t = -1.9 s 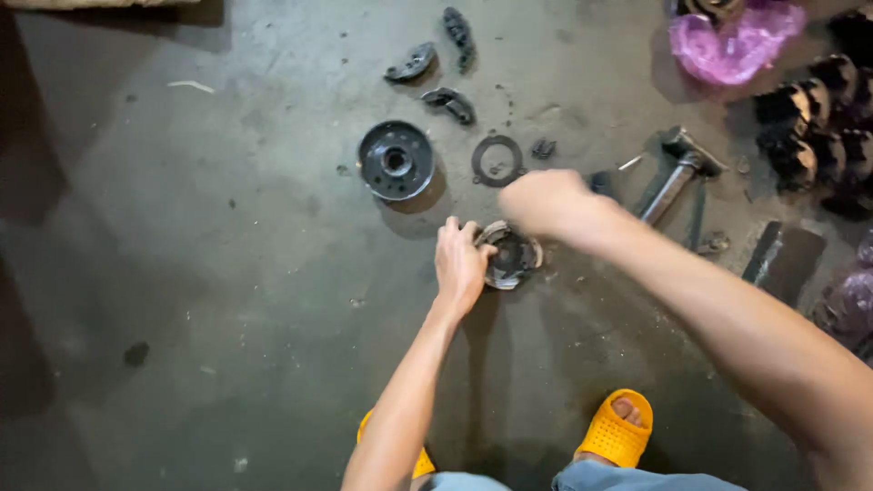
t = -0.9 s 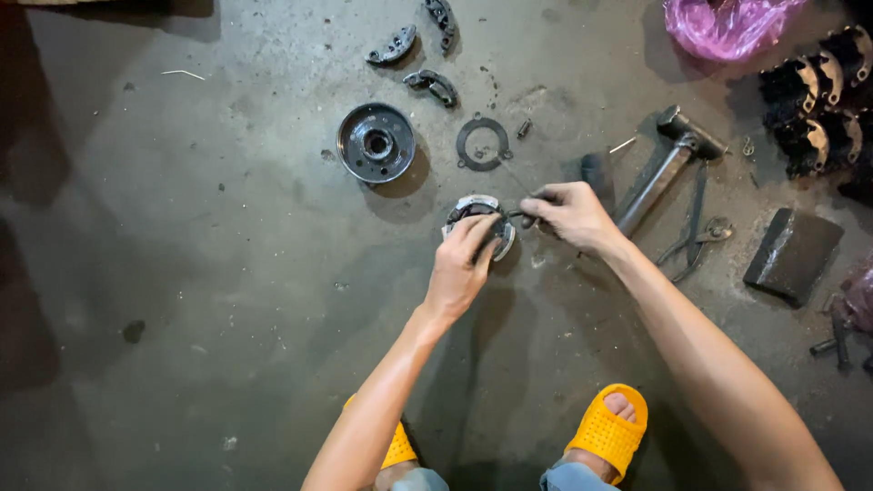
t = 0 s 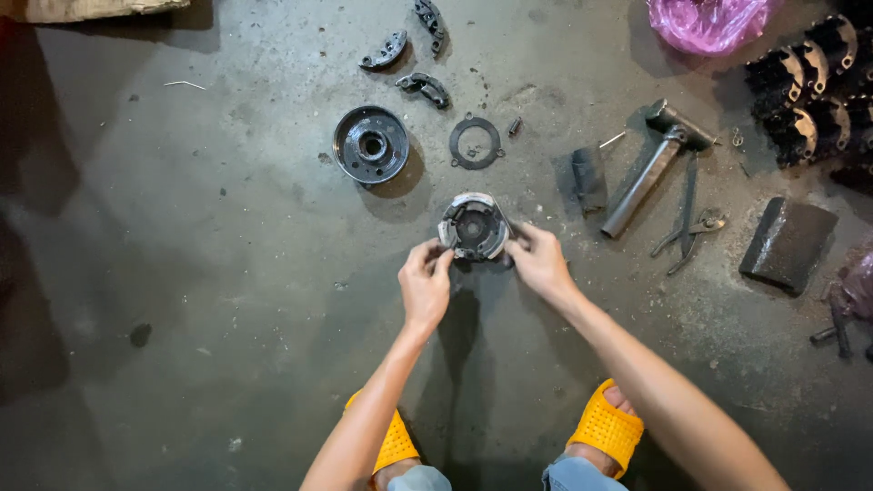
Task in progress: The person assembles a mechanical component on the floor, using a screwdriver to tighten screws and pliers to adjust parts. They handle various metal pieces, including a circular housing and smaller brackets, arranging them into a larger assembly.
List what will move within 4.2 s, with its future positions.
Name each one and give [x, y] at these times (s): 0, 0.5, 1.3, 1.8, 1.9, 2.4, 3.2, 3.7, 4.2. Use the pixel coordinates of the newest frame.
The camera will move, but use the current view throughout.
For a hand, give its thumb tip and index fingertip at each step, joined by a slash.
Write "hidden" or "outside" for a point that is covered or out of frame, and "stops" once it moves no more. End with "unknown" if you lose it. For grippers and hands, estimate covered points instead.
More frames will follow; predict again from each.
round clutch shoe assembly: [473, 228] [471, 222] [482, 250] [510, 260] [510, 260] [511, 264] [501, 268] [504, 277] [501, 249]
thin metal hook tool: [518, 232] [525, 238] [527, 258] [535, 254] [529, 255] [515, 279] hidden hidden [537, 132]
small coil spring: [514, 127] [514, 127] [514, 127] [514, 127] [514, 127] [514, 127] [514, 127] [514, 127] [541, 145]
left hand: [449, 254]/[445, 248] [475, 250]/[469, 242] [488, 285]/[473, 218] [465, 266]/[455, 233] [473, 268]/[462, 237] [494, 272]/[482, 241] [493, 273]/[480, 253] [493, 269]/[481, 251] [473, 281]/[452, 224]
right hand: [504, 246]/[502, 235] [521, 257]/[516, 249] [527, 268]/[520, 253] [545, 258]/[550, 259] [540, 258]/[546, 258] [521, 289]/[520, 285] [505, 291]/[503, 287] [554, 247]/[561, 237] [550, 157]/[549, 135]

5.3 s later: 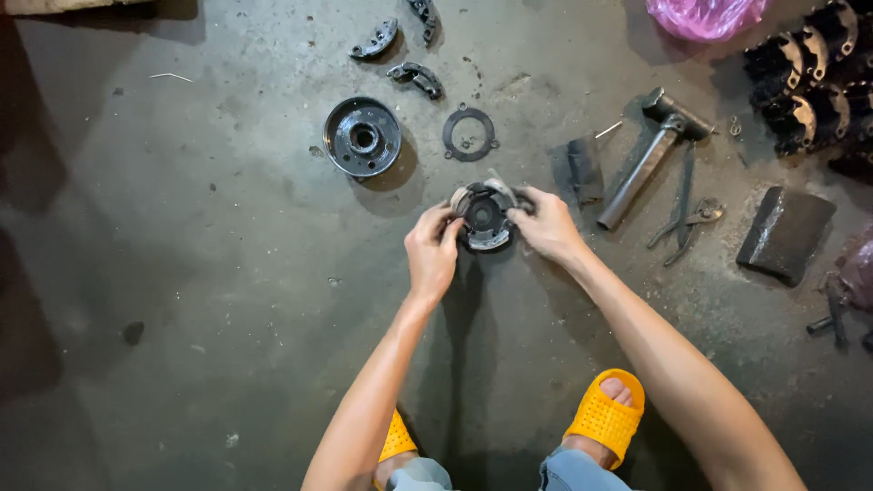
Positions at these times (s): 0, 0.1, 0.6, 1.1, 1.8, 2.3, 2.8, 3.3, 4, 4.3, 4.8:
round clutch shoe assembly: [484, 215] [481, 214] [470, 212] [468, 220] [483, 228] [504, 236] [508, 239] [503, 245] [483, 250] [475, 234] [484, 213]
metal pliers: [689, 225] [689, 225] [689, 225] [689, 225] [689, 225] [689, 225] [689, 225] [689, 225] [689, 225] [704, 213] [717, 203]
thin metal hook tool: [514, 196] [513, 199] [498, 205] [494, 207] [503, 223] [502, 250] [494, 262] [543, 246] [611, 224] [687, 166] [666, 202]
left hand: [462, 227]/[458, 221] [468, 226]/[463, 219] [476, 233]/[471, 228] [471, 273]/[437, 230] [457, 232]/[452, 201] [488, 250]/[463, 215] [494, 249]/[476, 229] [497, 251]/[476, 236] [473, 244]/[456, 234] [460, 237]/[440, 224] [450, 230]/[434, 210]
right hand: [507, 217]/[508, 198] [511, 222]/[511, 203] [506, 227]/[503, 211] [503, 227]/[497, 213] [521, 222]/[529, 224] [524, 252]/[523, 249] [521, 259]/[513, 252] [519, 257]/[518, 262] [595, 240]/[591, 223] [641, 191]/[654, 183] [721, 178]/[737, 189]

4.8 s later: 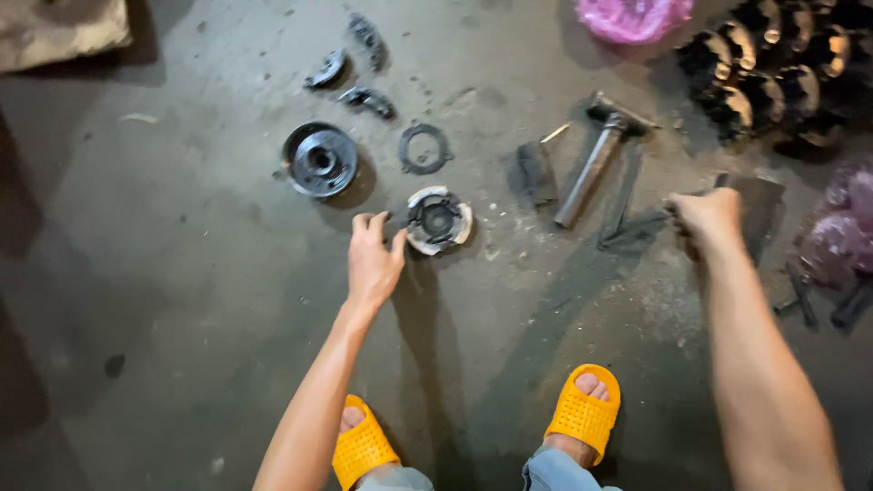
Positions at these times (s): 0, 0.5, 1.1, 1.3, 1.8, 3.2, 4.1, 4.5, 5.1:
round clutch shoe assembly: [438, 220] [438, 217] [436, 217] [438, 217] [438, 203] [425, 208] [418, 211] [420, 207] [435, 236]
metal pliers: [652, 222] [649, 258] [282, 259] [232, 243] [315, 231] [587, 129] [616, 94] [648, 185] [648, 185]
screwdriver with thick black handle: [535, 170] [535, 170] [535, 170] [535, 170] [535, 170] [535, 170] [535, 170] [545, 116] [473, 244]
left hand: [403, 234]/[388, 214] [464, 243]/[418, 186] [453, 252]/[420, 186] [453, 250]/[422, 185] [448, 256]/[426, 175] [445, 237]/[398, 191] [441, 243]/[400, 183] [455, 236]/[394, 164] [454, 279]/[418, 188]
right hand: [674, 200]/[688, 211] [702, 226]/[685, 199] [461, 219]/[458, 217] [465, 201]/[453, 205] [478, 198]/[466, 203] [560, 162]/[568, 184] [567, 123]/[581, 114] [515, 147]/[530, 115] [485, 231]/[479, 228]

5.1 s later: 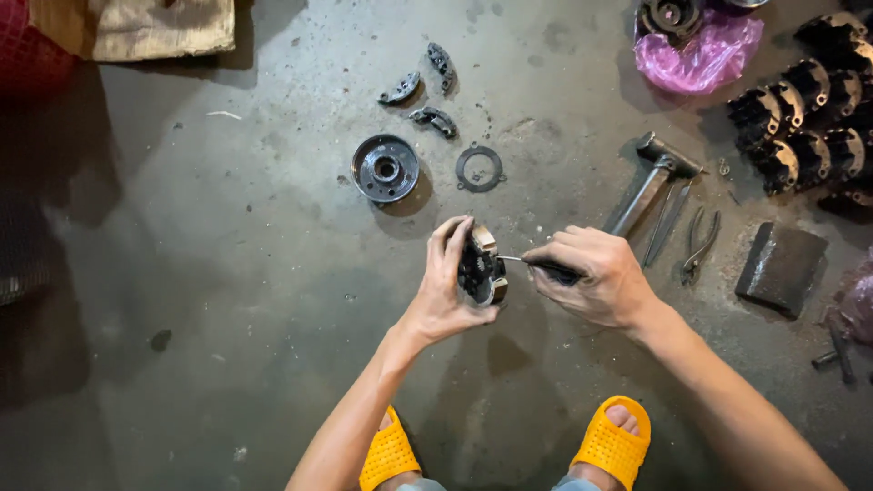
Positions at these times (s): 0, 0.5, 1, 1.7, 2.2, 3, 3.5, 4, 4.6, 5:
round clutch shoe assembly: [482, 265] [491, 273] [490, 278] [490, 289] [487, 293] [473, 280] stops
flat metal ring plate: [479, 169] [479, 169] [479, 169] [479, 169] [479, 169] [479, 169] [479, 169] [470, 195] [535, 207] [473, 272]
screwdriver with thick black handle: [554, 267] [563, 270] [578, 294] [550, 295] [537, 291] [573, 247] [568, 257] [563, 267] stops
left hand: [495, 310]/[472, 217] [511, 319]/[482, 218] [510, 321]/[481, 234] [502, 324]/[496, 244] [489, 341]/[498, 249] [464, 318]/[483, 246] [479, 299]/[491, 243] [434, 282]/[423, 252] [440, 282]/[440, 276] [448, 267]/[437, 266]
right hand: [536, 263]/[530, 261] [549, 269]/[549, 270] [562, 296]/[544, 293] [544, 309]/[548, 307] [531, 298]/[540, 309] [558, 266]/[564, 250] [553, 224]/[568, 198] [489, 193]/[509, 176] [554, 221]/[577, 214] [500, 279]/[518, 279]

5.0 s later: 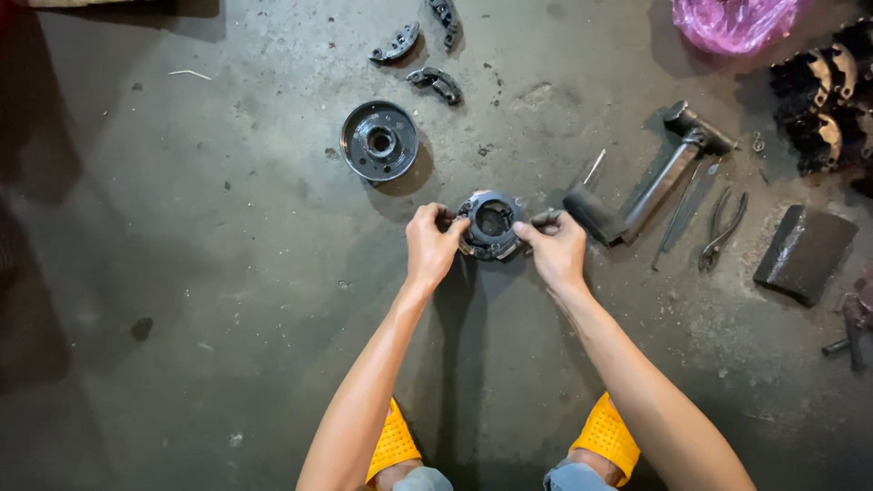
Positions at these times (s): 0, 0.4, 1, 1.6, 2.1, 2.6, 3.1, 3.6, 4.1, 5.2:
round clutch shoe assembly: [491, 226] [491, 226] [491, 226] [491, 226] [491, 226] [491, 226] [491, 226] [491, 226] [491, 226] [479, 193]
flat metal ring plate: [492, 220] [489, 221] [487, 227] [483, 177] [483, 177] [483, 177] [483, 177] [483, 177] [483, 177] [480, 192]
metal pliers: [722, 230] [722, 230] [722, 230] [722, 230] [717, 142] [744, 97] [516, 155] [494, 158] [505, 157] [521, 224]
left hand: [464, 219]/[452, 219] [463, 221]/[451, 217] [460, 227]/[449, 224] [452, 200]/[451, 190] [461, 169]/[451, 164] [451, 145]/[450, 135] [474, 168]/[469, 165] [476, 178]/[475, 173] [482, 175]/[481, 173] [478, 228]/[478, 145]
right hand: [517, 224]/[534, 221] [510, 236]/[528, 230] [505, 243]/[523, 241] [587, 263]/[583, 268] [636, 184]/[642, 184] [740, 118]/[762, 112] [513, 182]/[510, 199] [496, 197]/[502, 211] [503, 194]/[509, 208] [511, 253]/[518, 273]

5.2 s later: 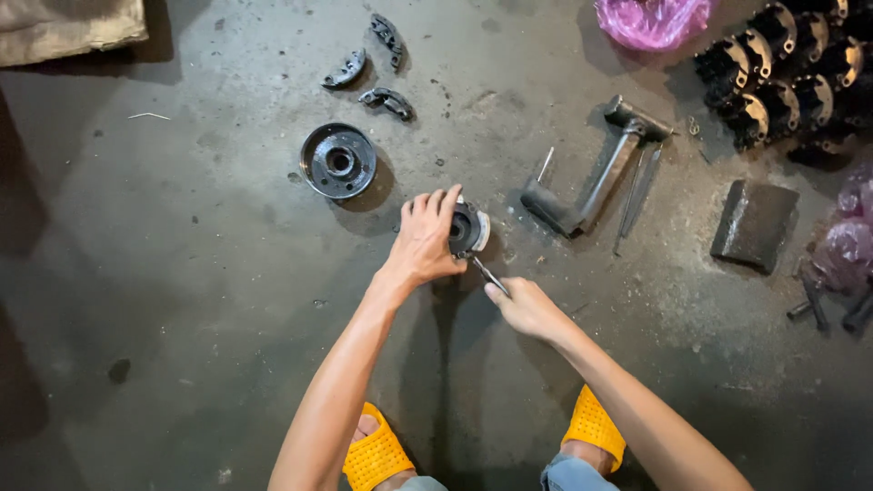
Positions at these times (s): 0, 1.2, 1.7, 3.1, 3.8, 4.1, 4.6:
round clutch shoe assembly: [458, 228] [456, 209] [456, 209] [449, 209] [454, 208] [462, 206] [470, 211]
flat metal ring plate: [460, 228] [455, 209] [455, 209] [447, 209] [453, 208] [460, 206] [468, 211]
metal pliers: [490, 277] [486, 253] [481, 250] [472, 252] [476, 254] [484, 254] [488, 259]
left hand: [458, 263]/[457, 182] [402, 224]/[391, 219] [417, 228]/[415, 222] [452, 230]/[447, 231] [457, 232]/[449, 229] [465, 247]/[455, 232] [471, 250]/[464, 235]
right hand: [491, 290]/[499, 309] [478, 262]/[495, 284] [475, 260]/[490, 282] [469, 266]/[478, 280] [476, 266]/[484, 283] [478, 265]/[490, 284] [481, 273]/[492, 294]

